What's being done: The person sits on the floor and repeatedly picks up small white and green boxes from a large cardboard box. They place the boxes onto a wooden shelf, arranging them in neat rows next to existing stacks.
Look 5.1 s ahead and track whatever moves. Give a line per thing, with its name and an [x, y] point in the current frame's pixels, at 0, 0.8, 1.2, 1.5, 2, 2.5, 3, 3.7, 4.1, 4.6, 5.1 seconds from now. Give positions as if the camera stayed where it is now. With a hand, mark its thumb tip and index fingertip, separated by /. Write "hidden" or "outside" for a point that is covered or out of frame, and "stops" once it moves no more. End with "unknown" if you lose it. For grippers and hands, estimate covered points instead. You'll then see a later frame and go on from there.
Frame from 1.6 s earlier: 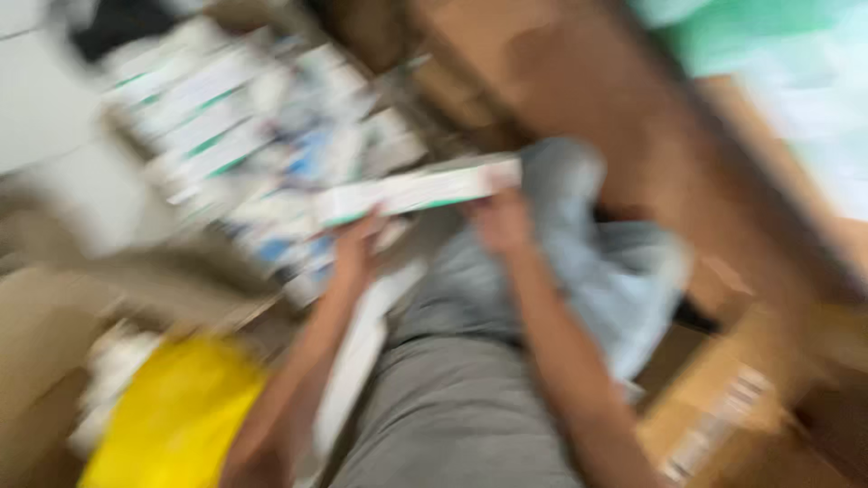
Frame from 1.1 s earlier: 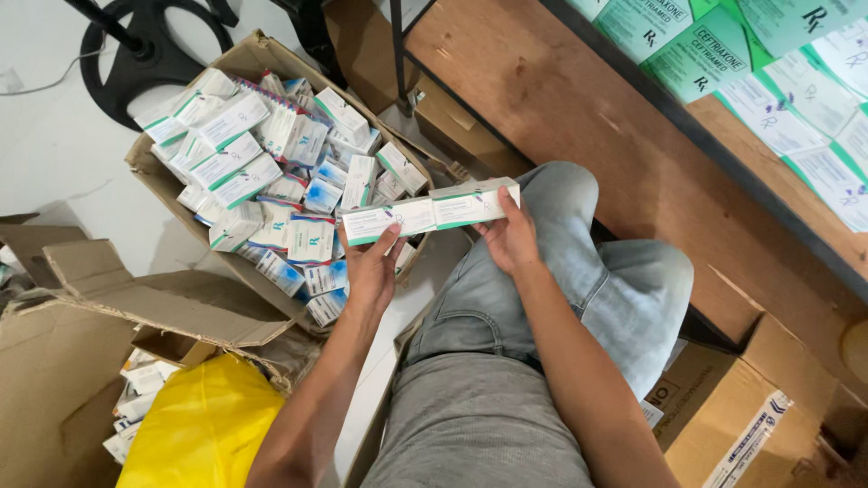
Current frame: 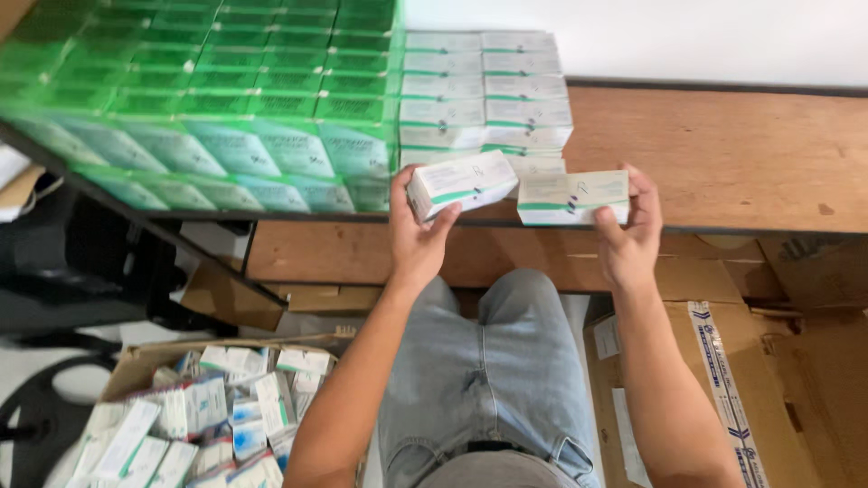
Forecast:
white and green medicine box: [462, 184] [455, 150] [449, 136] [448, 137] [442, 149] hidden hidden hidden hidden hidden hidden
white and green medicine box: [574, 198] [540, 149] [532, 135] [532, 136] [530, 149] hidden hidden hidden hidden hidden hidden
white and green medicine box: [141, 464] [141, 464] [141, 464] [141, 464] [141, 464] [141, 464] [141, 464] [144, 473] [152, 469] [170, 485] [281, 410]
white and green medicine box: [174, 468] [174, 468] [174, 468] [174, 468] [174, 468] [174, 468] [174, 468] [174, 472] [183, 466] [212, 478] [313, 426]
left hand: [458, 205]/[422, 165] [449, 176]/[464, 147] [457, 175]/[458, 137] [453, 160]/[459, 133] [434, 196]/[449, 151] [401, 381]/[376, 351] [346, 458]/[330, 447] [193, 466]/outside [197, 474]/outside outside [303, 434]/[276, 412]
right hand: [601, 206]/[625, 166] [555, 156]/[581, 135] [532, 185]/[575, 127] [535, 178]/[574, 127] [376, 445]/[331, 399] [353, 429]/[316, 388] [353, 417]/[350, 399] [347, 428]/[344, 403] [344, 429]/[343, 404] [341, 428]/[338, 404] [334, 417]/[331, 372]

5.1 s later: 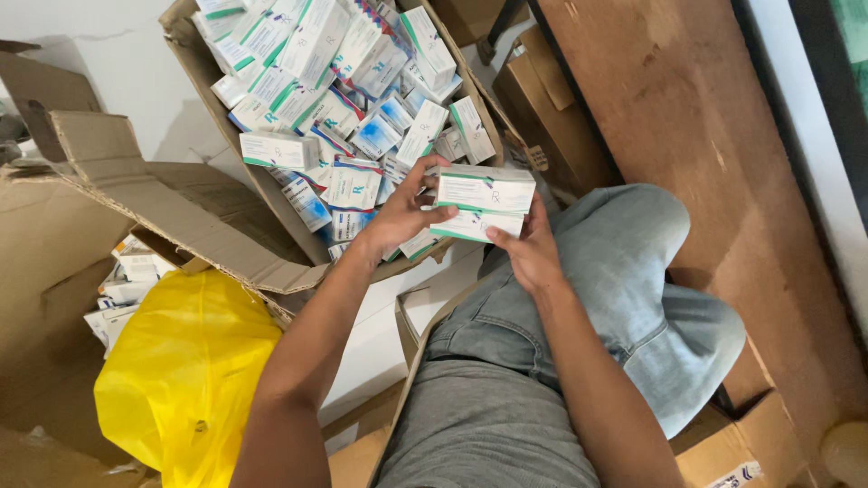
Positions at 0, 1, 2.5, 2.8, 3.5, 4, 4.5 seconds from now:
white and green medicine box: [486, 190] [483, 218] outside outside outside outside hidden
white and green medicine box: [477, 225] [482, 248] outside outside outside hidden hidden
left hand: [456, 216]/[449, 166] [456, 237]/[446, 192] outside outside outside outside outside
right hand: [488, 232]/[512, 186] [500, 233]/[505, 210] outside outside outside outside outside

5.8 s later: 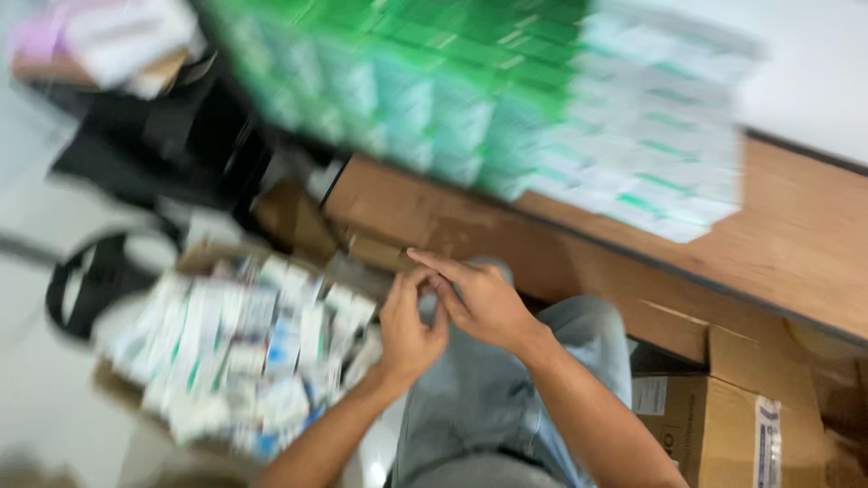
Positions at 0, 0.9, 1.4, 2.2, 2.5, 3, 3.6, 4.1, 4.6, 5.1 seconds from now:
white and green medicine box: [199, 416] [181, 412] [227, 376] [265, 354] [276, 342] [294, 309] [305, 312] [312, 317] [445, 267] outside
white and green medicine box: hidden [362, 382] [362, 382] [362, 382] [362, 382] [362, 370] [336, 367] [281, 343] [359, 286] [676, 126]
left hand: [440, 294]/[429, 265] [201, 392]/[214, 402] [280, 377]/[275, 369] [295, 360]/[293, 349] [295, 364]/[306, 355] [369, 389]/[342, 377] [338, 382]/[317, 380] [255, 356]/[258, 344] [347, 322]/[325, 258] [653, 158]/[637, 85]
right hand: [438, 278]/[413, 245] [367, 367]/[358, 351] [354, 372]/[347, 353] [348, 337]/[346, 318] [349, 332]/[349, 311] [375, 303]/[382, 294] [374, 308]/[388, 286] [377, 301]/[380, 285] [522, 270]/[531, 233] [835, 177]/[853, 150]

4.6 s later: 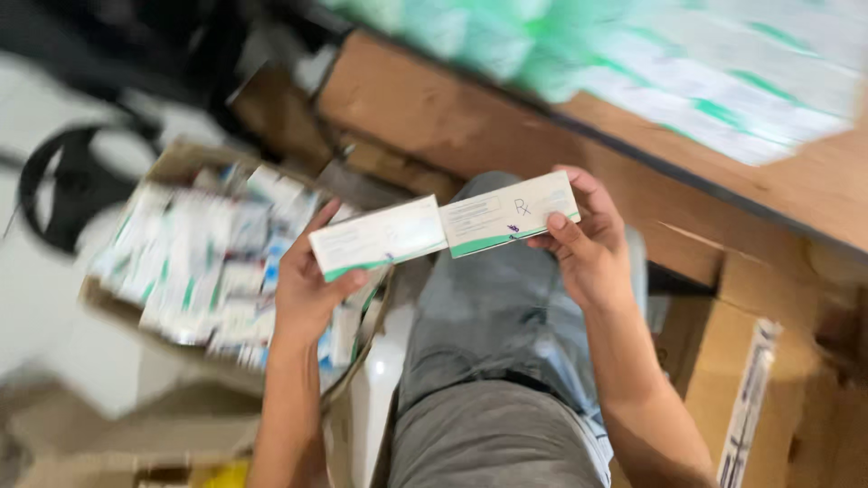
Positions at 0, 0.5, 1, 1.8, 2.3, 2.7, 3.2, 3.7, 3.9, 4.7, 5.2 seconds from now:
white and green medicine box: [509, 214] [867, 76] [823, 52] outside outside outside hidden hidden hidden hidden hidden
white and green medicine box: [378, 237] [761, 37] [692, 24] hidden hidden hidden hidden hidden hidden hidden hidden
white and green medicine box: [322, 258] [322, 258] [322, 258] [322, 258] [322, 258] [322, 258] [322, 258] [322, 258] [322, 258] [346, 260] [390, 258]
left hand: [369, 275]/[339, 207] [727, 79]/outside [662, 60]/outside outside outside outside [753, 64]/outside [401, 309]/[376, 280] [367, 319]/[335, 309] [343, 278]/[330, 274] [345, 316]/[329, 314]
right hand: [557, 215]/[566, 174] outside [811, 87]/outside outside outside outside [773, 33]/outside [411, 294]/[392, 278] [393, 294]/[383, 275] [378, 278]/[378, 245] [388, 248]/[395, 244]

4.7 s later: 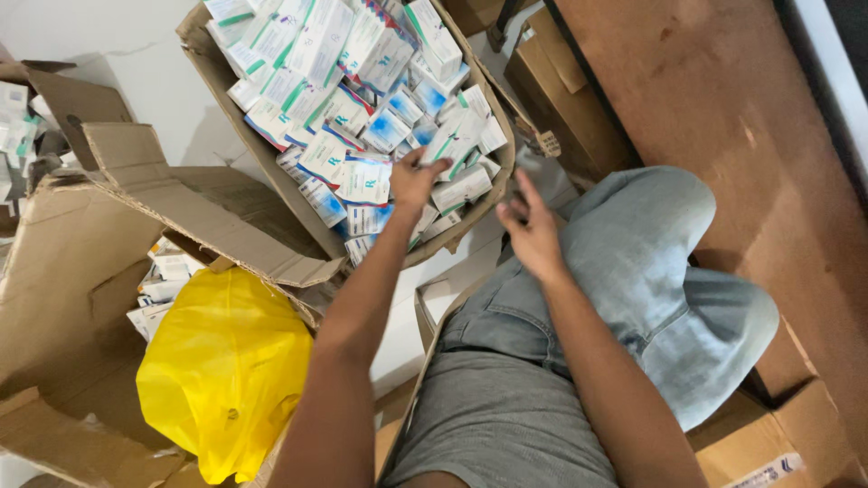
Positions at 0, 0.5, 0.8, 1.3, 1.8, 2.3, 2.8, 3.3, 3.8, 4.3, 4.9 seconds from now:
white and green medicine box: [452, 142] [510, 183] [509, 182] [508, 185] [513, 182] [500, 191] [502, 193] [519, 171] [557, 154] [548, 160] [536, 173]
white and green medicine box: [416, 212] [416, 212] [416, 212] [416, 214] [415, 213] [464, 221] [489, 227] [491, 196] [518, 172] [513, 177] [503, 193]
white and green medicine box: [461, 188] [461, 188] [461, 188] [461, 188] [461, 188] hidden hidden hidden [457, 182] [457, 183] [460, 211]
left hand: [446, 166]/[430, 149] [419, 202]/[402, 187] [418, 241]/[389, 222] [412, 236]/[391, 218] [409, 220]/[393, 206] [430, 171]/[455, 192] [444, 168]/[474, 190] [449, 134]/[472, 170] [463, 197]/[430, 204] [465, 188]/[444, 194] [443, 202]/[448, 191]
right hand: [497, 204]/[519, 167] [532, 180]/[536, 177] [534, 182]/[537, 179] [528, 190]/[540, 176] [524, 200]/[546, 168] [524, 206]/[542, 167] [532, 213]/[536, 178] [521, 202]/[544, 178] [558, 186]/[557, 176] [547, 189]/[553, 178] [538, 205]/[550, 187]

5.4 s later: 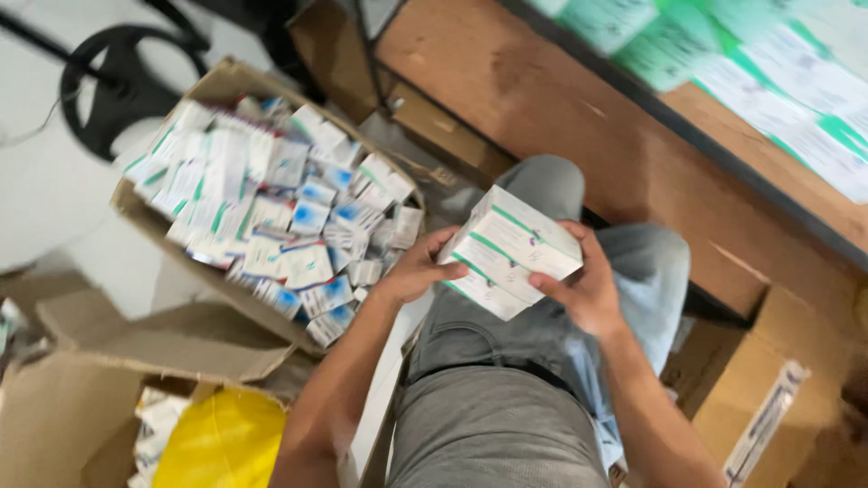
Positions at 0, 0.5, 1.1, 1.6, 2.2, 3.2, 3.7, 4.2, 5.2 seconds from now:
white and green medicine box: [530, 232] [593, 238] [574, 228] [574, 234] [568, 221] [537, 242] [536, 247] outside outside
white and green medicine box: [507, 259] [568, 262] [559, 250] [557, 250] [552, 242] [522, 267] [508, 268] [501, 262] [500, 262]
white and green medicine box: [483, 285] [561, 274] [562, 274] [553, 275] [550, 271] [540, 288] [538, 284] [517, 287] [516, 287]
left hand: [465, 272]/[474, 237] [537, 273]/[529, 227] [545, 264]/[539, 216] [537, 260]/[532, 212] [538, 261]/[522, 214] [509, 272]/[496, 211] [506, 277]/[495, 232] [504, 284]/[477, 247] [503, 287]/[475, 247]
right hand: [531, 280]/[553, 230] [592, 279]/[617, 230] [595, 258]/[619, 217] [592, 270]/[614, 232] [575, 264]/[604, 228] [553, 282]/[580, 240] [571, 279]/[581, 223] [841, 6]/outside [760, 3]/outside

